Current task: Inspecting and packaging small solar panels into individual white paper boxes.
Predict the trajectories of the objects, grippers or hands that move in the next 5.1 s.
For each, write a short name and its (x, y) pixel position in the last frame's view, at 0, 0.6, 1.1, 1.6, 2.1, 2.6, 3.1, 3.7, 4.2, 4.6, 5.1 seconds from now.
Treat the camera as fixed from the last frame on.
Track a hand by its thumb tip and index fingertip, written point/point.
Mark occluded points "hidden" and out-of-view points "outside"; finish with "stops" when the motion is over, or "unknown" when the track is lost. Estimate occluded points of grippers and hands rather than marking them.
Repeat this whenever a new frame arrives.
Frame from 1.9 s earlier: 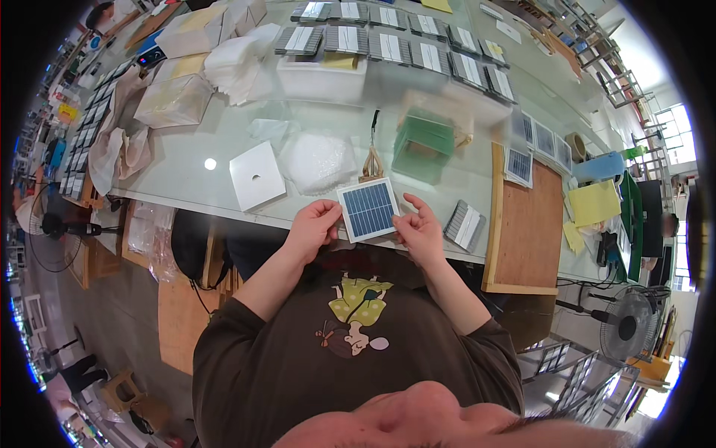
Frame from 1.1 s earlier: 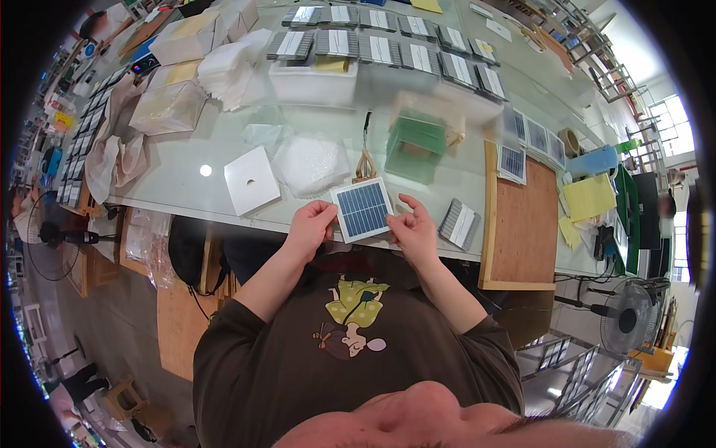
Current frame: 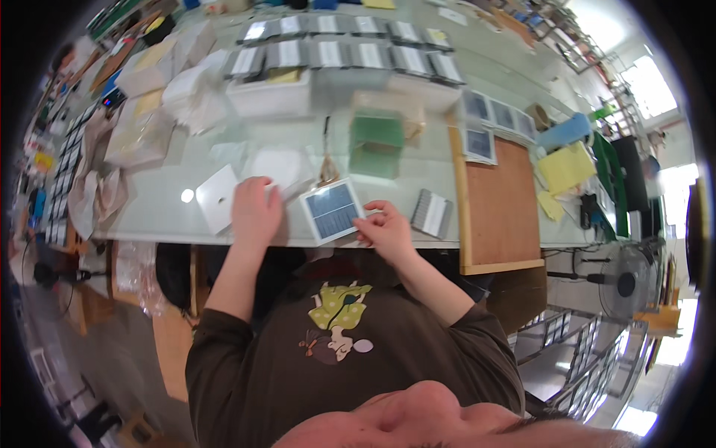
small blue solar panel with white border: (332, 211) (477, 145) stops
solar cell panel, gray striped back and blue front: (431, 213) (431, 213) (431, 213) (431, 213) (431, 213) (431, 213) (431, 213) (431, 213) (427, 211) (424, 196) (337, 215)
translucent film sheet: hidden (275, 172) (256, 184) (257, 209) (309, 215) (330, 210) (329, 210) (331, 212) (331, 212) (331, 212) hidden
clear square glass plate: hidden hidden (373, 136) (371, 177) (336, 210) (332, 212) (330, 212) (331, 214) (331, 214) (331, 214) hidden
left hand: (272, 190)/(268, 187) (258, 186)/(256, 186) (231, 184)/(243, 173) (235, 202)/(248, 192) (287, 206)/(298, 201) (323, 202)/(308, 190) (325, 203)/(308, 188) (313, 230)/(300, 208) (310, 246)/(311, 236) (312, 247)/(310, 240) (313, 248)/(311, 243)
right hand: (358, 220)/(364, 211) (492, 157)/(493, 156) (384, 157)/(389, 138) (385, 173)/(380, 159) (349, 221)/(357, 197) (351, 215)/(362, 192) (352, 214)/(363, 190) (421, 201)/(433, 181) (427, 213)/(437, 194) (434, 191)/(437, 183) (339, 198)/(337, 191)

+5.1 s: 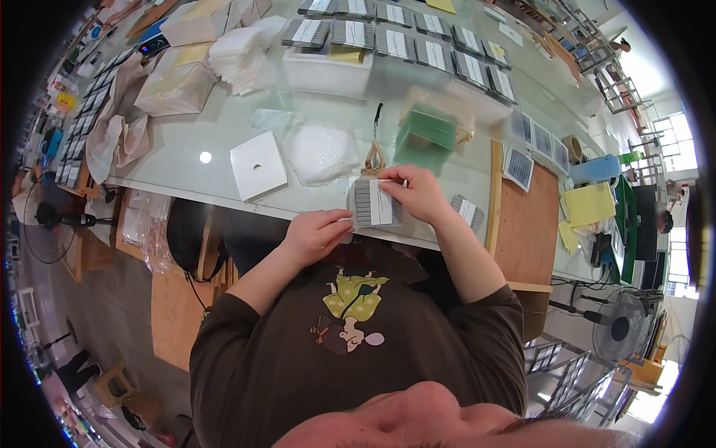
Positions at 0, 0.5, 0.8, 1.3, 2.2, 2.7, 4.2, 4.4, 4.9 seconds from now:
white square backing sheet with hole: (257, 166) (257, 166) (257, 166) (257, 166) (257, 166) (257, 166) (419, 167) (413, 171) (398, 178)
left hand: (347, 231)/(348, 225) (346, 231)/(352, 224) (346, 230)/(354, 224) (343, 233)/(353, 224) (344, 231)/(353, 225) (327, 224)/(330, 216) (341, 231)/(354, 224) (338, 230)/(353, 224) (347, 230)/(352, 219)
right hand: (384, 186)/(383, 179) (380, 185)/(380, 178) (382, 184)/(382, 176) (407, 186)/(401, 178) (405, 189)/(399, 180) (418, 185)/(413, 177) (434, 170)/(416, 167) (429, 172)/(412, 173) (423, 179)/(408, 182)

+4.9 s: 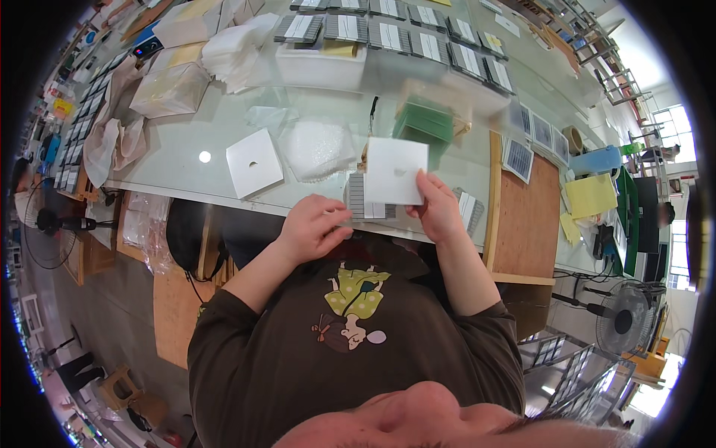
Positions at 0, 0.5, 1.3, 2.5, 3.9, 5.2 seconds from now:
white square backing sheet with hole: (396, 171) (372, 193) (372, 196) hidden hidden hidden
left hand: (344, 225)/(349, 214) (354, 207)/(342, 214) (355, 209)/(340, 217) (348, 176)/(334, 164) (341, 215)/(346, 221) (343, 218)/(348, 224)
right hand: (421, 172)/(405, 176) (389, 200)/(400, 210) unknown

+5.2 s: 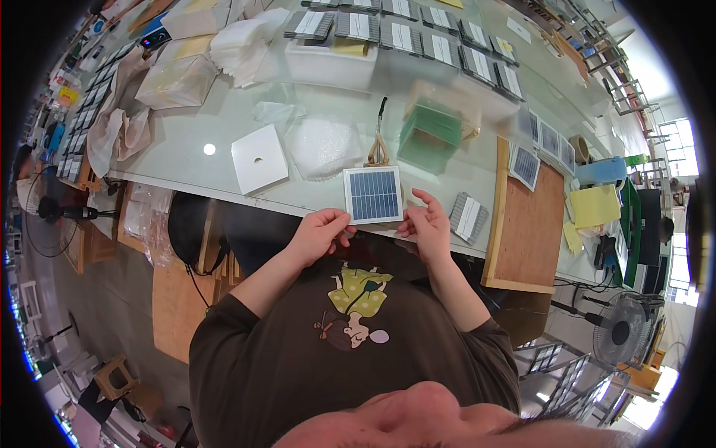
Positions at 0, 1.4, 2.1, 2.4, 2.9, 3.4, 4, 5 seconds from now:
solar cell panel, gray striped back and blue front: (374, 195) (371, 196) (410, 222) (533, 175) (524, 151) hidden hidden (523, 158)
left hand: (347, 218)/(351, 224) (346, 216)/(350, 226) (354, 222)/(349, 236) (314, 148)/(311, 148) stops
right hand: (406, 211)/(412, 192) (404, 218)/(410, 194) (432, 227)/(433, 221) (538, 190)/(536, 190) (501, 149)/(544, 152) (502, 143)/(545, 149) (506, 142)/(548, 145) (515, 184)/(538, 151)

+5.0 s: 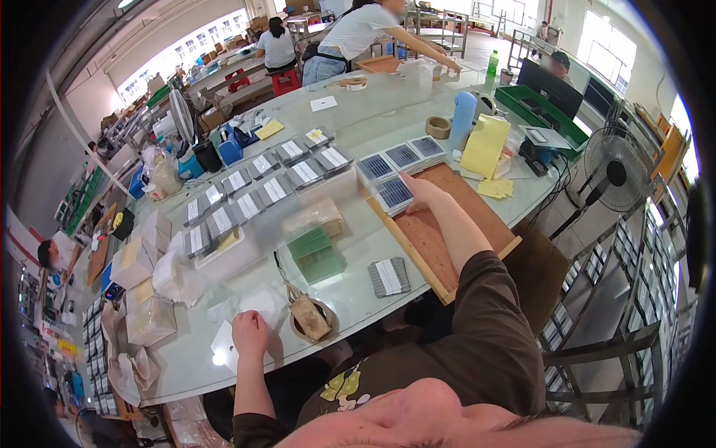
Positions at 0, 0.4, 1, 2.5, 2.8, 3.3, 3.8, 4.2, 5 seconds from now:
translucent film sheet: hidden hidden (262, 310) (270, 308) (271, 306) (252, 311) (264, 323) (258, 318) (297, 314)
left hand: (258, 317)/(257, 317) (258, 318)/(257, 317) (259, 318)/(259, 318) (261, 319)/(261, 319) (261, 317)/(259, 317) (236, 316)/(240, 313) (254, 322)/(257, 316) (236, 317)/(238, 313) (264, 311)/(289, 314)
right hand: (412, 214)/(405, 174) (388, 215)/(409, 178) (394, 206)/(406, 183) (339, 310)/(341, 306) (341, 303)/(342, 297) (334, 306)/(332, 298) (265, 322)/(264, 316) (266, 328)/(261, 306) (300, 288)/(297, 286)

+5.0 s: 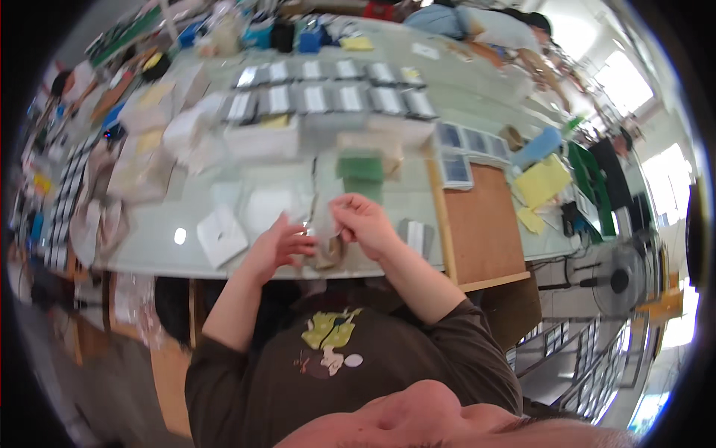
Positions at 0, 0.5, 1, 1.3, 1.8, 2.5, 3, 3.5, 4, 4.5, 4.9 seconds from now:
gray striped solar cell with white strip: (416, 237) (416, 237) (416, 237) (416, 237) (416, 237) (416, 237) (409, 225) (331, 242) stops
left hand: (282, 213)/(303, 227) (314, 240)/(308, 245) (312, 244)/(304, 249) (315, 243)/(305, 248) (314, 277)/(310, 264) (310, 274)/(311, 266) stops
right hand: (336, 207)/(332, 204) (345, 236)/(350, 217) (342, 242)/(350, 219) (344, 241)/(352, 218) (411, 243)/(420, 220) (421, 226)/(425, 219) (417, 215)/(416, 210) (334, 228)/(332, 224) (329, 227)/(328, 223) (355, 212)/(351, 207) (354, 223)/(347, 217)

